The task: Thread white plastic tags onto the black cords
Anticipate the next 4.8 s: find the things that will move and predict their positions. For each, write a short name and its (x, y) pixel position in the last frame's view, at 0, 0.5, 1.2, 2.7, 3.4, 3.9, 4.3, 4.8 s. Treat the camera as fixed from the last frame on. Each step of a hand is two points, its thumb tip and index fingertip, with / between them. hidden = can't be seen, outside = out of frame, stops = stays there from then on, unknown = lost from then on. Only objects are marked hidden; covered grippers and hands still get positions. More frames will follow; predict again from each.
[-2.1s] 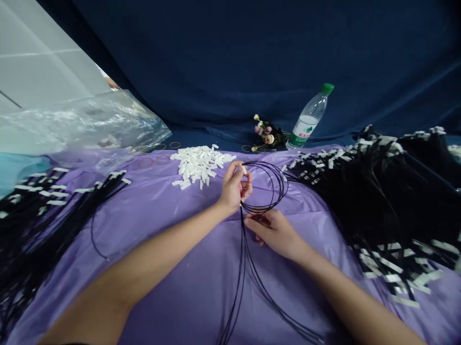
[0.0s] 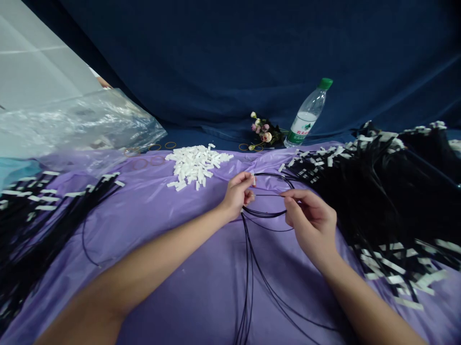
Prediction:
left hand: (258, 176)/(253, 183) (258, 180)/(256, 186) stops
right hand: (287, 201)/(281, 198) (279, 194)/(280, 195) (278, 195)/(278, 196) (283, 197)/(283, 185) (260, 226)/(249, 226) (260, 223)/(250, 223) (262, 207)/(259, 206) (355, 173)/(347, 171)

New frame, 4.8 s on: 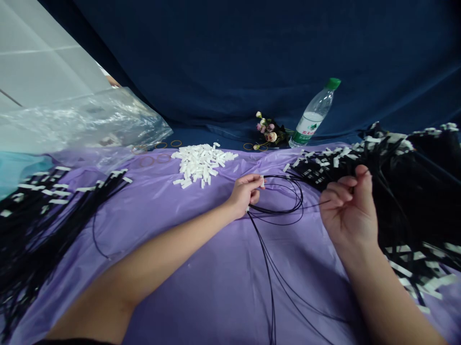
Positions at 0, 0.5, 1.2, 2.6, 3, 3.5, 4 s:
black cord bundle with white tags: (265, 209) (266, 214) (267, 215) (267, 209) (262, 200) (261, 198) (264, 205)
left hand: (264, 180)/(263, 184) (269, 181)/(269, 185) (271, 183)/(271, 186) (265, 177)/(265, 181) (257, 171)/(260, 174) (258, 171)/(259, 175) (260, 174)/(259, 178)
right hand: (363, 173)/(354, 171) (286, 197)/(285, 197) (284, 197)/(282, 198) (298, 194)/(301, 183) (267, 237)/(253, 235) (276, 218)/(268, 214) (359, 189)/(349, 189)

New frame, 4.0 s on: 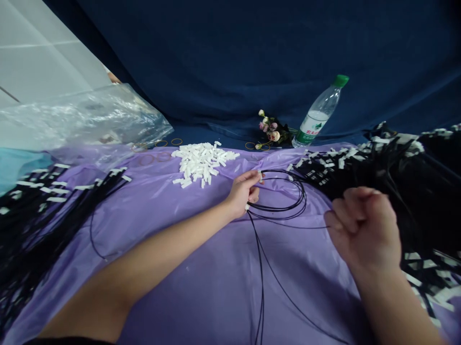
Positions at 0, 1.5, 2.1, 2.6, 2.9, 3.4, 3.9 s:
black cord bundle with white tags: (267, 207) (270, 223) (270, 223) (270, 213) stops
left hand: (262, 175)/(261, 179) (277, 188)/(278, 187) (276, 187)/(277, 187) (271, 180)/(270, 184) stops
right hand: (371, 195)/(360, 194) (284, 201)/(280, 205) (283, 201)/(278, 204) (268, 244)/(262, 246) (262, 244)/(261, 250) (272, 236)/(262, 238) (270, 238)/(263, 239)

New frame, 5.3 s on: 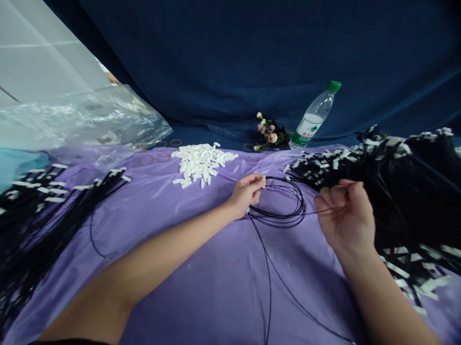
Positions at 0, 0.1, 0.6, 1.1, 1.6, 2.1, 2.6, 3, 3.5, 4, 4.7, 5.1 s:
black cord bundle with white tags: (269, 213) (270, 213) (271, 216) (271, 217) (270, 217) (273, 217) (275, 220) (274, 218) (274, 220) (272, 211) (266, 196) (266, 194)
left hand: (267, 179)/(265, 184) (268, 179)/(266, 184) (272, 182)/(271, 185) (272, 182)/(272, 185) (272, 182)/(271, 186) (274, 185)/(274, 186) (275, 186)/(274, 186) (276, 186)/(275, 186) (276, 186)/(275, 188) (266, 177)/(265, 181) (254, 170)/(257, 178) (252, 171)/(254, 175)
right hand: (353, 182)/(339, 186) (310, 193)/(307, 198) (288, 202)/(289, 212) (285, 205)/(282, 210) (285, 203)/(283, 212) (288, 198)/(288, 211) (289, 201)/(294, 211) (288, 196)/(288, 208) (286, 200)/(282, 200) (305, 198)/(307, 186) (261, 250)/(252, 250) (344, 196)/(329, 201)

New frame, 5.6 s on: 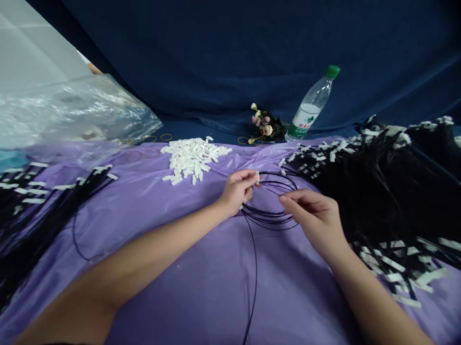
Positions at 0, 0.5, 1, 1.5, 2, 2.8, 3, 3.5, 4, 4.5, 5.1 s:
black cord bundle with white tags: (265, 211) (265, 213) (266, 216) (264, 214) (266, 216) (266, 215) (265, 215) (269, 196) (271, 195) (268, 202) (268, 205)
left hand: (260, 175)/(260, 180) (262, 179)/(262, 182) (264, 182)/(266, 183) (264, 181)/(267, 183) (266, 180)/(268, 182) (267, 182)/(269, 182) (266, 180)/(267, 181) (257, 171)/(258, 175) (257, 172)/(256, 175) (261, 174)/(259, 180) (264, 178)/(265, 181)
right hand: (281, 201)/(280, 203) (277, 199)/(275, 199) (280, 199)/(275, 199) (281, 200)/(273, 200) (282, 199)/(276, 198) (279, 199)/(272, 199) (279, 199)/(273, 193) (255, 228)/(248, 228) (333, 179)/(319, 180) (280, 201)/(282, 201) (277, 197)/(279, 201)

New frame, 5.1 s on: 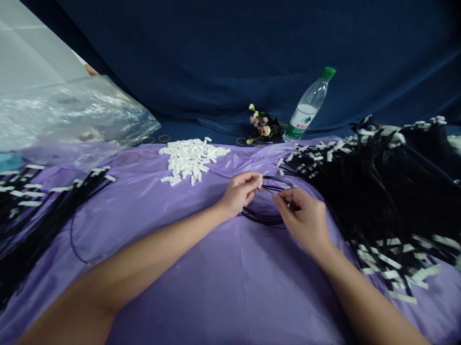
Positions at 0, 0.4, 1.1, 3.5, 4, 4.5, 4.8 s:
right hand: (276, 197)/(277, 201) (275, 197)/(276, 203) (279, 195)/(289, 180) unknown

